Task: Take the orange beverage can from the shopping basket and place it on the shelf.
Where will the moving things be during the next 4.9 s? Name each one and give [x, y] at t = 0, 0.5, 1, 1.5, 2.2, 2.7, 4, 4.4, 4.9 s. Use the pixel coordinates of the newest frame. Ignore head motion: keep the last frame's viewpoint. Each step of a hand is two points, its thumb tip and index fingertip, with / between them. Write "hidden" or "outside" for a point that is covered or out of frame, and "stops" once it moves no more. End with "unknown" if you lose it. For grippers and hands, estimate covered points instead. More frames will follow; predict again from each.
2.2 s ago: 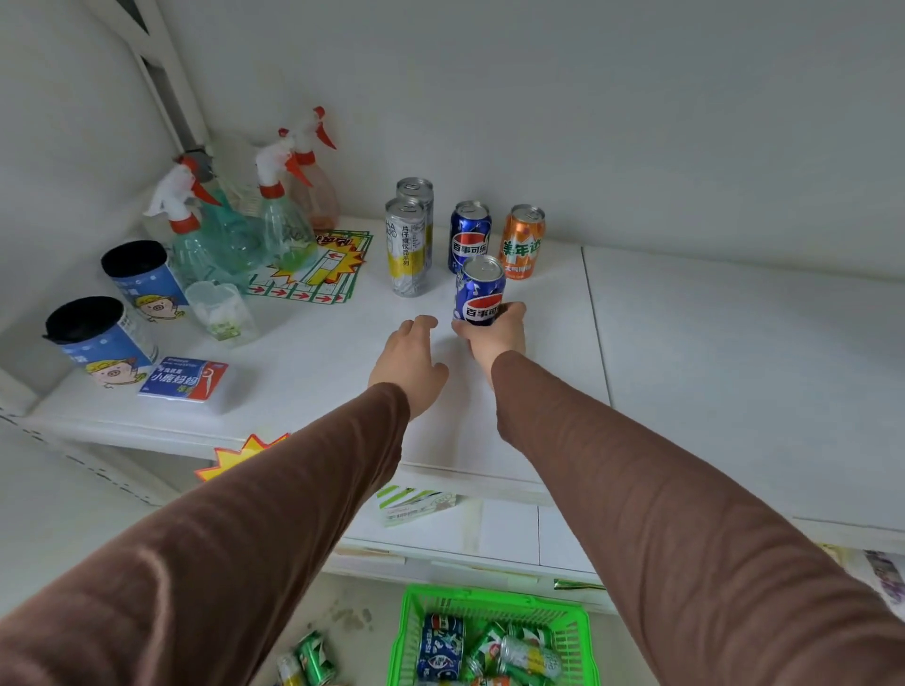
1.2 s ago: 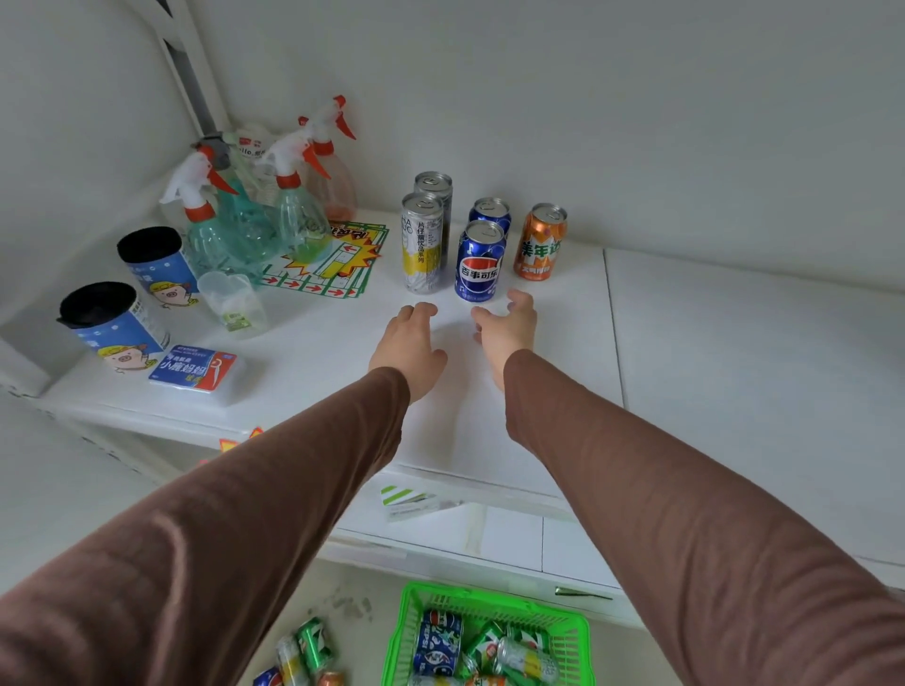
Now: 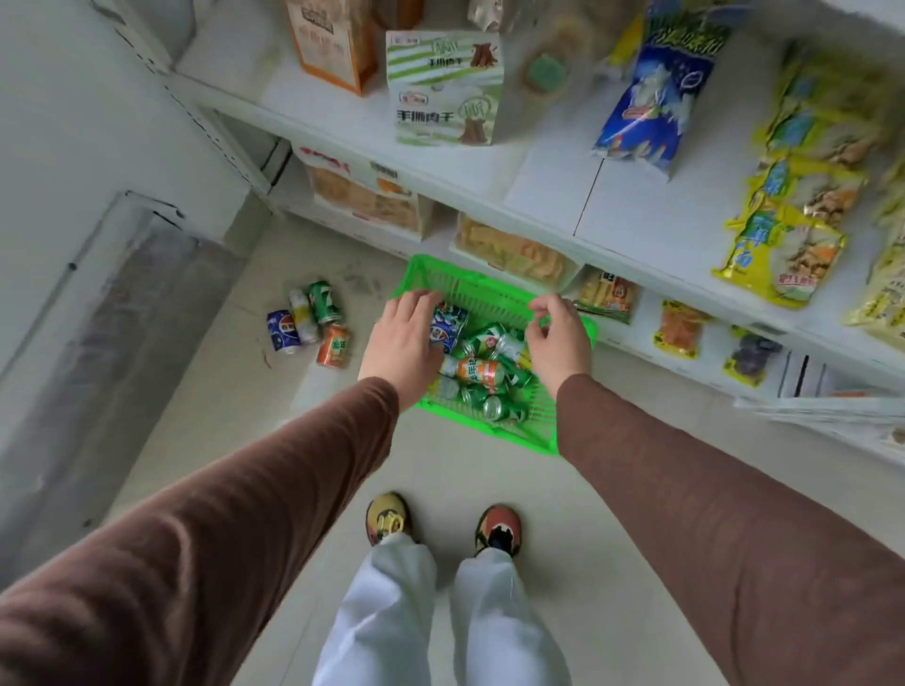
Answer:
orange Mirinda can: [481, 372] [481, 372] [470, 372] [493, 329] hidden outside outside outside outside
left hand: [432, 348]/[435, 297] [457, 388]/[453, 359] [456, 374]/[450, 352] [457, 366]/[449, 334] outside outside outside outside outside
right hand: [535, 323]/[530, 309] [495, 392]/[507, 375] [484, 380]/[485, 362] [482, 356]/[507, 336] outside outside outside outside outside

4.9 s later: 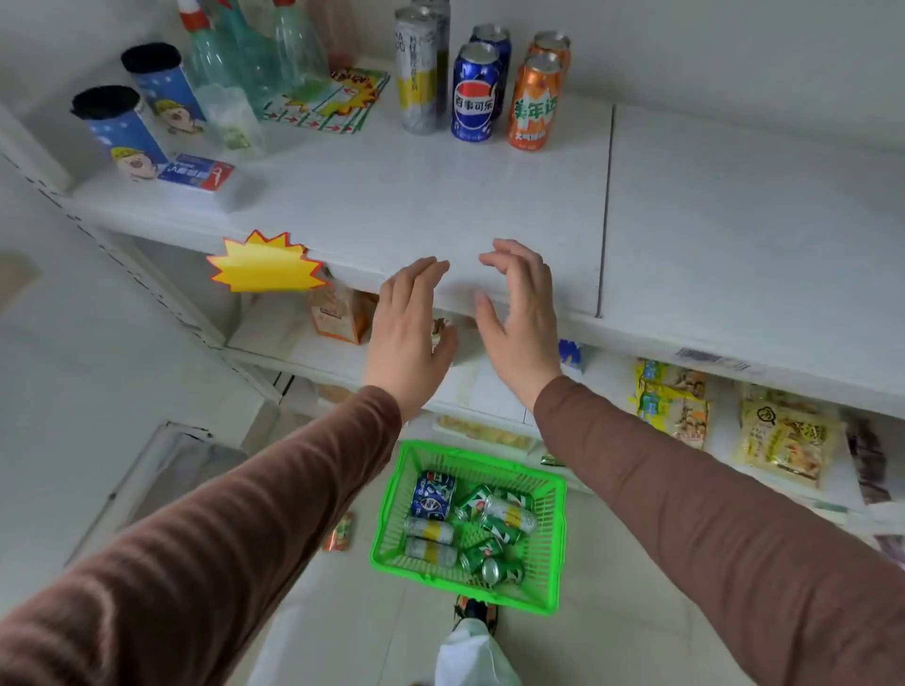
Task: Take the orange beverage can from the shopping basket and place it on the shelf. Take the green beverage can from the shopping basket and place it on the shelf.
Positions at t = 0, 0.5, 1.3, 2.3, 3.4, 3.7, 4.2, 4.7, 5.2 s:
green 7Up can: [481, 553] [481, 553] [481, 553] [468, 538] [581, 307] [609, 224] [590, 181] [595, 169] [603, 127]
left hand: [447, 329]/[443, 269] [413, 547]/[410, 493] [459, 560]/[455, 533] [452, 548]/[451, 521] [496, 351]/[493, 278] [536, 279]/[530, 209] [529, 235]/[521, 177] [538, 237]/[534, 187] [560, 202]/[554, 159]
right hand: [488, 298]/[486, 263] [480, 499]/[474, 477] [494, 566]/[498, 546] [466, 556]/[473, 527] [578, 326]/[583, 257] [589, 225]/[618, 171] [554, 163]/[604, 132] [557, 206]/[613, 184] [575, 164]/[610, 147]

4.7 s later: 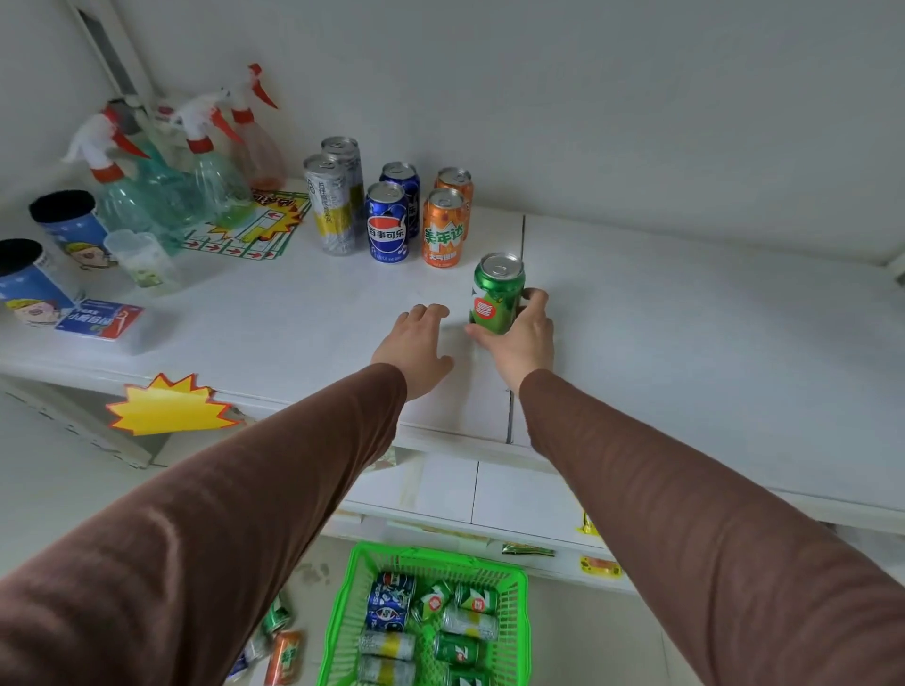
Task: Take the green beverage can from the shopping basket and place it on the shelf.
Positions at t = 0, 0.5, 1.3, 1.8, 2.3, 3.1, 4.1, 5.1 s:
green 7Up can: [495, 294] [505, 250] [507, 215] stops
green 7Up can: [460, 649] [460, 649] [460, 649] [460, 649] [460, 649] [460, 649] [463, 671] [555, 447]
left hand: [449, 357]/[443, 309] [472, 317]/[464, 276] [482, 295]/[475, 257] [430, 360]/[427, 315] [377, 611]/[378, 556] outside/[417, 651] outside/[427, 656] [494, 492]/[474, 425]
right hand: [466, 326]/[518, 300] [486, 278]/[517, 259] [497, 246]/[538, 222] [474, 340]/[483, 310] [450, 582]/[445, 563] outside/[470, 667] outside/[478, 655] [546, 460]/[573, 395]

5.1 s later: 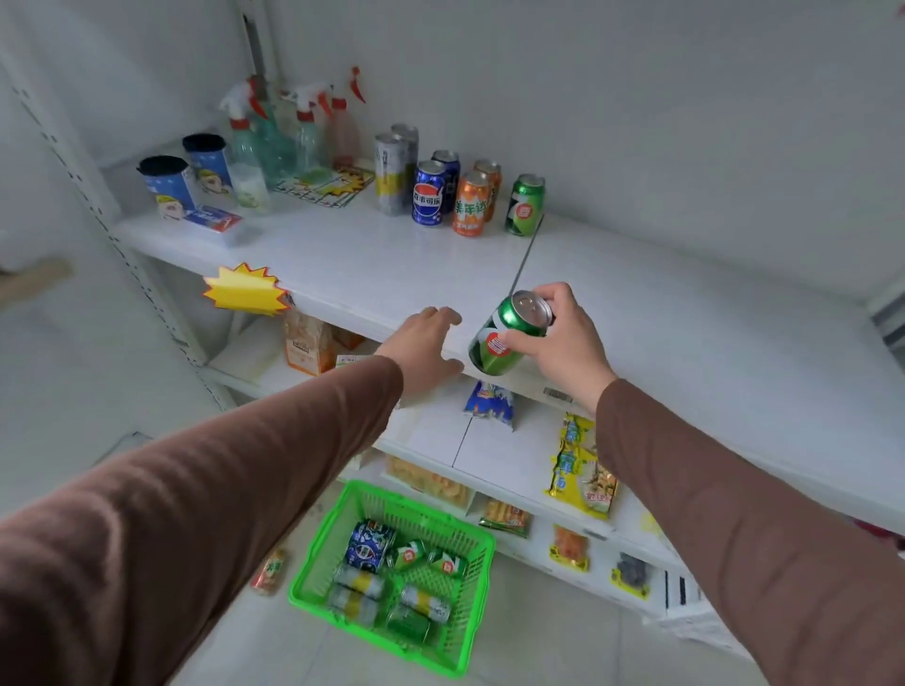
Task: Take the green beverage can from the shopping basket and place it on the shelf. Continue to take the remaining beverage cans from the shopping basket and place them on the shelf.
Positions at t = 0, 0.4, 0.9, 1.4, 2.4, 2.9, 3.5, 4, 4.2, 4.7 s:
green 7Up can: [509, 332] [502, 271] [509, 239] [514, 224] stops
slim silver and yellow can: [359, 580] [359, 580] [359, 580] [359, 580] [359, 580] [359, 580] [359, 580] [359, 580] [360, 580] [357, 557]
left hand: [461, 361]/[457, 317] [464, 300]/[461, 262] [480, 273]/[475, 242] [492, 261]/[487, 230] [453, 313]/[453, 276] [368, 462]/[364, 416] [330, 589]/[333, 553] [348, 587]/[351, 559] [347, 586]/[349, 559] [339, 583]/[340, 546]
right hand: [499, 335]/[528, 297] [494, 264]/[515, 233] [492, 244]/[526, 208] [493, 240]/[523, 229] [472, 287]/[483, 269] [414, 455]/[418, 439] [378, 585]/[389, 571] [362, 591]/[381, 571] [361, 596]/[381, 572] [361, 568]/[381, 555]

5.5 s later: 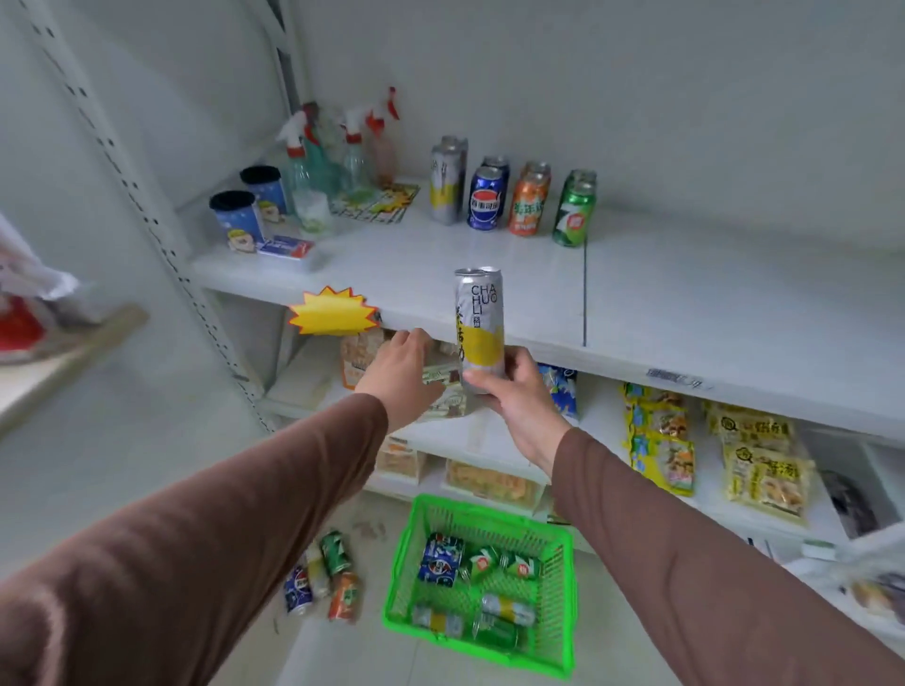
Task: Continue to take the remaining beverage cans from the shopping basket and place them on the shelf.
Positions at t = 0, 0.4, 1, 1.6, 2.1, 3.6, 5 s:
slim silver and yellow can: [479, 328] [512, 260] [456, 221] [435, 196] [437, 194] hidden hidden
slim silver and yellow can: [438, 620] [438, 620] [438, 620] [438, 620] [438, 620] [438, 620] [452, 558]
left hand: [439, 385]/[426, 348] [467, 318]/[455, 283] [433, 269]/[424, 240] [416, 241]/[410, 211] [415, 244]/[409, 216] [417, 585]/[411, 545] [423, 586]/[420, 556]
right hand: [466, 379]/[484, 358] [489, 300]/[506, 285] [433, 250]/[459, 240] [418, 226]/[444, 217] [419, 223]/[449, 212] [482, 546]/[487, 535] [454, 579]/[464, 576]

